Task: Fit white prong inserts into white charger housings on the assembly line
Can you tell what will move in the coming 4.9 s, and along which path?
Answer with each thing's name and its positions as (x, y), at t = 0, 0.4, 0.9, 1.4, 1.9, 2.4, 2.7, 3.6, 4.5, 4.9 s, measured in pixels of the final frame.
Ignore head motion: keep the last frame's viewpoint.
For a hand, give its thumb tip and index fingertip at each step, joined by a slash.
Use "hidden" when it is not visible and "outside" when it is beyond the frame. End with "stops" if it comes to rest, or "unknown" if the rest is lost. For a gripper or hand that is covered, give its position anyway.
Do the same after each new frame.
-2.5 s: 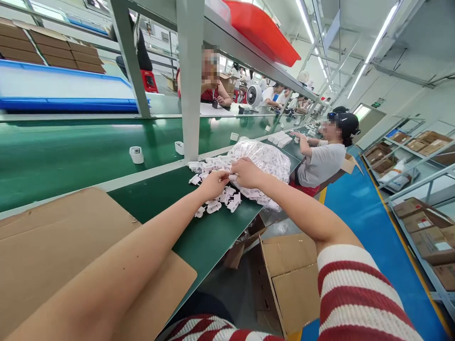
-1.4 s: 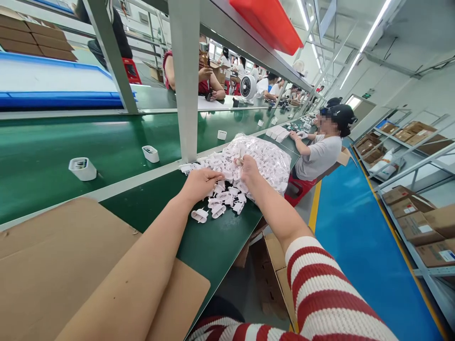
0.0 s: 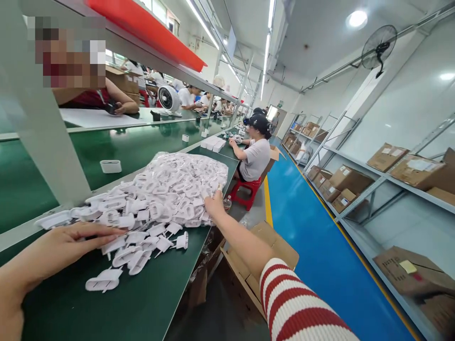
left hand: (120, 232)/(122, 234) (109, 233)/(115, 235) (106, 218)/(96, 241) unknown
right hand: (205, 198)/(210, 192) (198, 202)/(207, 194) (193, 222)/(196, 201) (54, 257)/(24, 259) outside unknown

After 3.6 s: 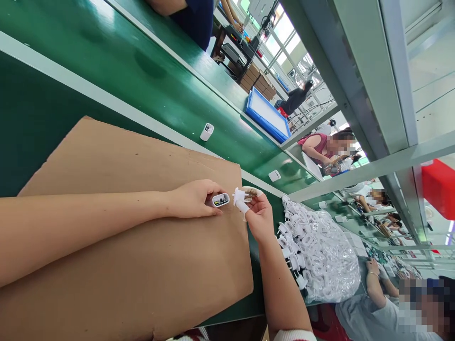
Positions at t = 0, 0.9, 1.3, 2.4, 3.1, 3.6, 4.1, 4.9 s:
white charger housing: (220, 200) (219, 203) (213, 202) (225, 208) (203, 115) stops
white prong insert: (239, 197) (221, 201) (211, 201) (232, 208) (186, 89) stops
white charger housing: (207, 132) (207, 132) (207, 132) (207, 132) hidden hidden hidden (226, 163)
white charger housing: (274, 175) (274, 175) (274, 175) (274, 175) (274, 175) (249, 157) (216, 135) (223, 160)
white prong insert: hidden hidden hidden hidden hidden hidden (276, 194) (260, 197)
left hand: (222, 214)/(227, 202) (224, 213)/(220, 208) (222, 212)/(217, 212) (226, 213)/(216, 209) unknown
right hand: (234, 202)/(241, 189) (231, 200)/(234, 197) (228, 202)/(224, 195) (226, 203)/(225, 187) (281, 210)/(277, 202) (277, 205)/(279, 203) (278, 196)/(278, 188) (256, 198)/(258, 190)

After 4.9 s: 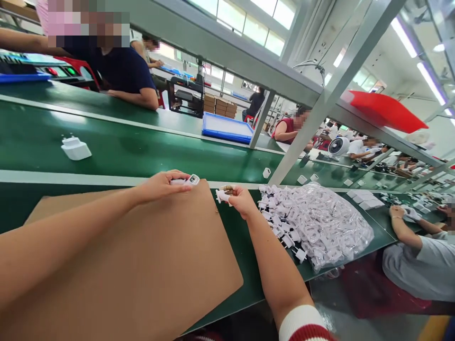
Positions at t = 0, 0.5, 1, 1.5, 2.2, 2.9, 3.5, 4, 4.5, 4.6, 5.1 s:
white charger housing: (178, 182) (172, 194) (167, 207) stops
white charger housing: (192, 181) (179, 207) (175, 218) (172, 218) (168, 220) (162, 220) (144, 163) (134, 165) stops
white prong insert: (222, 195) (182, 203) (170, 201) (165, 208) (164, 216) (166, 217) (141, 158) (132, 159) stops
white charger housing: (267, 172) (267, 172) (267, 172) (267, 172) (267, 172) (267, 172) (267, 172) (267, 172) (219, 170) (218, 184) (229, 220)
white prong insert: hidden hidden hidden hidden hidden hidden hidden (233, 200) (229, 202) (227, 201) (214, 208)
left hand: (194, 187)/(190, 181) (190, 217)/(189, 206) (198, 230)/(197, 216) (193, 226)/(189, 228) (193, 227)/(184, 232) (193, 227)/(182, 231) (176, 166)/(166, 161) (210, 163)/(193, 155) (216, 176)/(212, 173) (214, 187)/(213, 184) (207, 224)/(207, 219)
right hand: (217, 197)/(219, 190) (199, 207)/(204, 199) (200, 211)/(200, 205) (197, 209)/(195, 201) (202, 215)/(191, 215) (202, 219)/(194, 219) (265, 206)/(266, 200) (227, 200)/(232, 191) (223, 204)/(228, 194) (221, 206)/(225, 194) (214, 200)/(213, 204)

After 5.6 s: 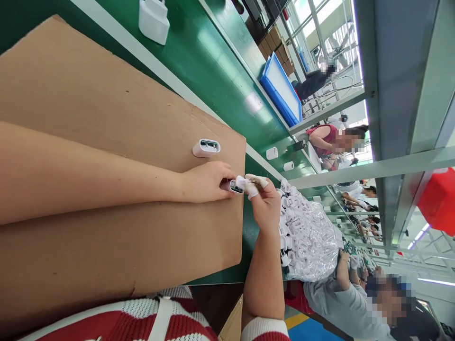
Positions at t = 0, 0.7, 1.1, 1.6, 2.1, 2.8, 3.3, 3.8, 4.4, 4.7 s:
white charger housing: (233, 187) (233, 187) (238, 188) (235, 185) (233, 185) (287, 202) (220, 72) (224, 55) stops
white prong insert: (242, 183) (242, 187) (247, 187) (243, 185) (240, 184) (289, 200) (219, 61) (187, 12) stops
white charger housing: (272, 153) (272, 153) (272, 153) (272, 153) (272, 153) (272, 153) (272, 153) (226, 95) (224, 185) (224, 185)
white prong insert: hidden hidden hidden hidden hidden hidden (277, 192) (255, 182) (236, 185) (231, 186)
left hand: (235, 194)/(228, 192) (236, 194)/(228, 193) (235, 195)/(224, 193) (236, 195)/(226, 193) (236, 195)/(225, 193) (251, 186)/(246, 176) (221, 85)/(201, 52) (249, 111)/(233, 94) (238, 199)/(230, 187) (234, 196)/(223, 193)
right hand: (248, 182)/(245, 176) (250, 192)/(239, 186) (248, 191)/(237, 183) (250, 192)/(239, 183) (250, 193)/(239, 191) (274, 187)/(280, 176) (277, 195)/(281, 187) (261, 188)/(270, 177) (249, 196)/(244, 181) (243, 192)/(236, 179)

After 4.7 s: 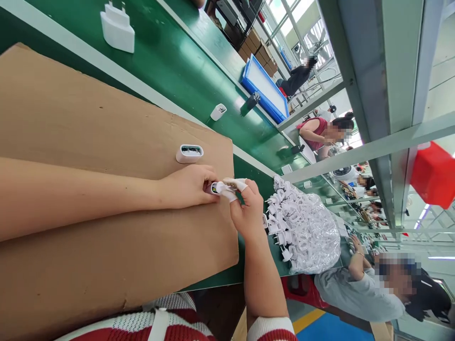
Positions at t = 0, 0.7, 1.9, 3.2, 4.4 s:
white charger housing: (215, 189) (209, 188) (224, 192) (174, 76) (174, 76)
white prong insert: (223, 189) (221, 188) (220, 178) (177, 63) (177, 63)
white charger housing: (218, 112) (218, 112) (218, 112) (121, 19) (217, 193)
white prong insert: hidden hidden hidden (245, 187) (223, 190)
left hand: (222, 197)/(211, 195) (219, 197)/(208, 195) (224, 196)/(219, 191) (168, 37)/(131, 34) (224, 198)/(212, 198)
right hand: (231, 192)/(222, 180) (231, 192)/(217, 184) (230, 195)/(223, 195) (251, 192)/(250, 182) (232, 198)/(219, 187)

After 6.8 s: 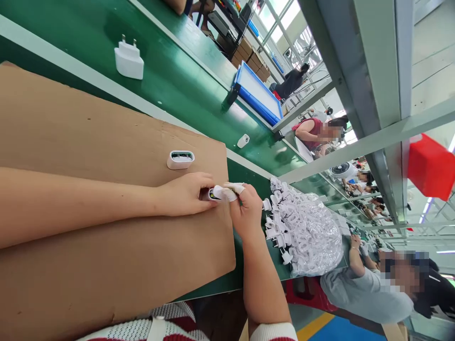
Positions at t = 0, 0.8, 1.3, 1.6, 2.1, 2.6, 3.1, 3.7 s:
white charger housing: (213, 194) (211, 196) (214, 193) (214, 195) (216, 193) (210, 198) (216, 215) (220, 147)
white prong insert: (220, 192) (217, 194) (222, 191) (220, 193) (224, 191) (219, 197) (227, 215) (233, 142)
left hand: (219, 203)/(212, 202) (216, 203)/(208, 204) (219, 202)/(218, 198) (202, 197)/(213, 188) (219, 202)/(213, 200) (225, 209)/(219, 201) (217, 221)/(223, 215) (231, 153)/(225, 141)
right hand: (229, 190)/(223, 187) (229, 197)/(221, 200) (229, 198)/(223, 200) (228, 197)/(221, 202) (226, 197)/(227, 184) (225, 199)/(223, 191) (227, 217)/(228, 211) (263, 196)/(273, 186)

